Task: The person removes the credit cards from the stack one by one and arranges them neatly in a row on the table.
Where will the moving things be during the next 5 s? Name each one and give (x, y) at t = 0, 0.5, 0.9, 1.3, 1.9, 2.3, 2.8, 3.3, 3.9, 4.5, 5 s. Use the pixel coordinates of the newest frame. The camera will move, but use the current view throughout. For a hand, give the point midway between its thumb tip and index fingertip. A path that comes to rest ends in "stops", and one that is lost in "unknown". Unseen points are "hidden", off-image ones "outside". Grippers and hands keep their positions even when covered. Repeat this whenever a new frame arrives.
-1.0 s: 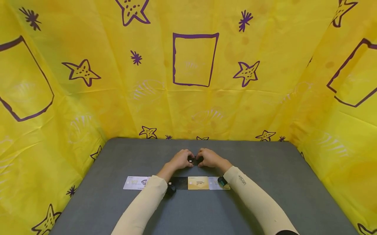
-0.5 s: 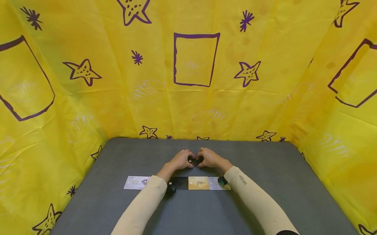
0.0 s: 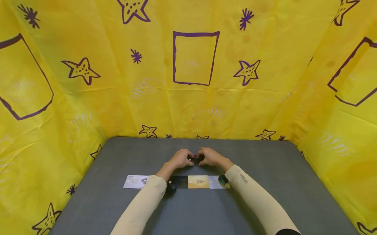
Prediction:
black credit card: (196, 159) (197, 159) (198, 159) (201, 159) (206, 160) (210, 162) (216, 166) (221, 170) (229, 174) (233, 176) (237, 178)
left hand: (192, 163) (193, 162) (195, 163) (197, 163) (201, 164) (205, 166) (211, 170) (216, 175) (224, 179) (227, 181) (231, 183)
right hand: (195, 163) (197, 162) (199, 163) (201, 163) (206, 164) (212, 167) (217, 170) (223, 174) (230, 179) (234, 181) (238, 183)

